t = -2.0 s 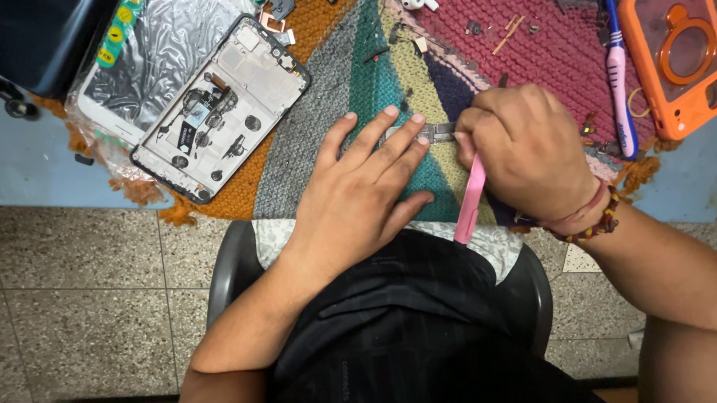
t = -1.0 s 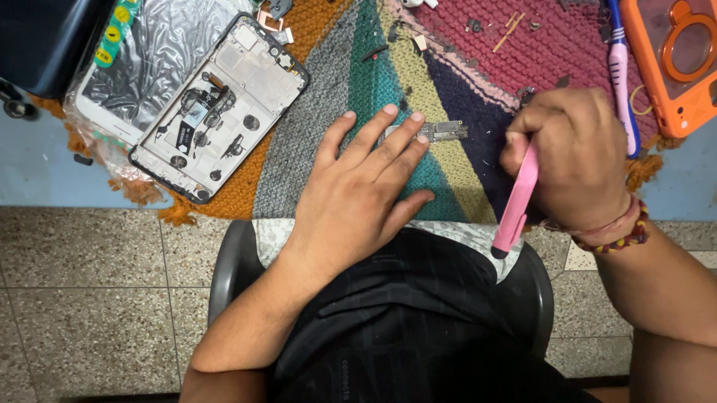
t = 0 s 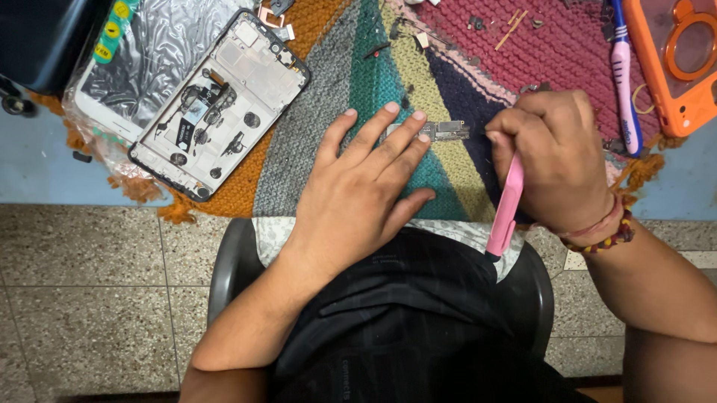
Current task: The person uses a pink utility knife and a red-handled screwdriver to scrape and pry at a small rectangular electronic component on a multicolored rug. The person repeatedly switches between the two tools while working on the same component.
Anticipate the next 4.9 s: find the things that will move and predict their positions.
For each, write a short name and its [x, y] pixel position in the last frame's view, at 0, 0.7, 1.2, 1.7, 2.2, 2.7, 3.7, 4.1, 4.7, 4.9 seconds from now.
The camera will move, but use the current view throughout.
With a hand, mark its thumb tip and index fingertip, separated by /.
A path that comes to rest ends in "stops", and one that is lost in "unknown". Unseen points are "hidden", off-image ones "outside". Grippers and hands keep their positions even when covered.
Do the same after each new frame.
pink utility knife: [514, 182] [577, 180] [604, 202] [560, 214] [519, 218] [511, 216] [517, 220] [515, 234] [512, 261] [511, 268]
left hand: [428, 197]/[424, 138] [428, 194]/[425, 139] [426, 185]/[421, 138] [422, 179]/[419, 142] [421, 178]/[418, 145] [421, 178]/[418, 145] [420, 179]/[417, 146] [430, 202]/[435, 169] [449, 227]/[452, 214] [443, 234]/[442, 225]
right hand: [494, 131]/[497, 124] [537, 134]/[553, 121] [573, 146]/[565, 121] [506, 171]/[528, 167] [457, 184]/[480, 178] [454, 182]/[476, 177] [462, 183]/[483, 175] [453, 206]/[470, 193] [455, 220]/[466, 218] [451, 234]/[462, 231]

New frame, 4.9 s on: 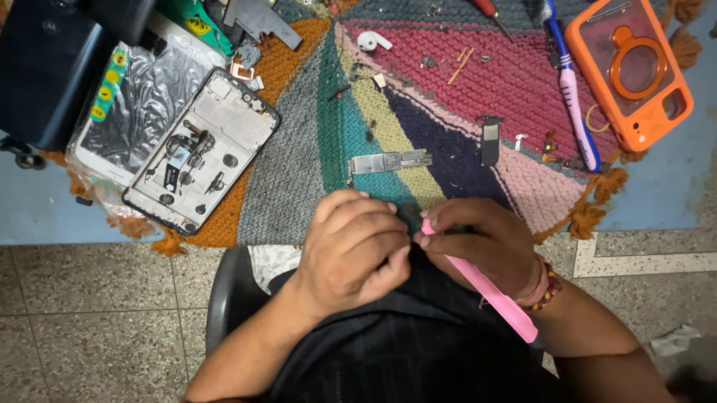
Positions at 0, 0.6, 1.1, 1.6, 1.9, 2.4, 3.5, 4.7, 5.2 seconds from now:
pink utility knife: [475, 276] [507, 253] [481, 245] [468, 230] stops
left hand: [407, 248]/[403, 239] [408, 270]/[377, 251] [372, 200]/[365, 169] [370, 196]/[365, 167] stops
right hand: [420, 247]/[426, 243] [446, 221]/[459, 209] [430, 217]/[440, 206] [415, 201]/[427, 192] stops

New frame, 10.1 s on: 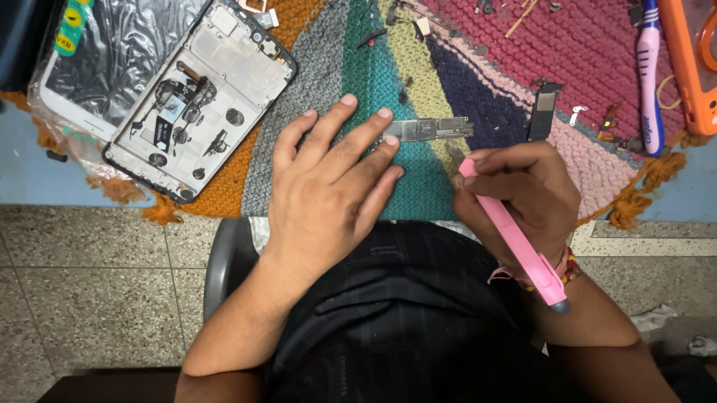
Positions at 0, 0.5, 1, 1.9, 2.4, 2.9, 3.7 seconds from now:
small rectangular phone circuit board: [429, 129] [429, 132] [416, 141] stops

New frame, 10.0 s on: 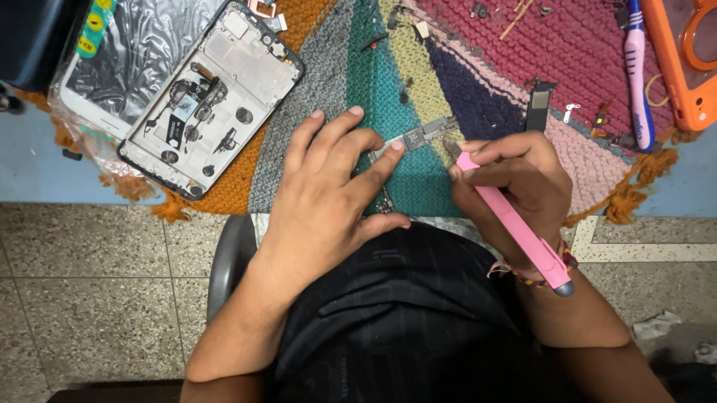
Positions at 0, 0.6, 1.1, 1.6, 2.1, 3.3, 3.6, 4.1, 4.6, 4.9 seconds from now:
pink utility knife: [509, 217] [508, 216] [507, 216] [503, 219] [505, 216] [524, 207] [554, 202] [558, 207] [539, 199] [487, 190]
left hand: [403, 229]/[399, 151] [403, 227]/[400, 150] [403, 227]/[400, 150] [402, 227]/[398, 149] [402, 227]/[399, 149] [403, 228]/[400, 153] [389, 205]/[397, 154] [396, 182]/[414, 147] [408, 189]/[414, 154] [407, 190]/[414, 156]
right hand: [452, 181]/[470, 179] [451, 180]/[468, 178] [450, 180]/[468, 178] [447, 183]/[464, 182] [449, 181]/[466, 180] [465, 165]/[488, 168] [483, 159]/[513, 152] [486, 169]/[497, 164] [511, 144]/[501, 149] [466, 156]/[470, 149]

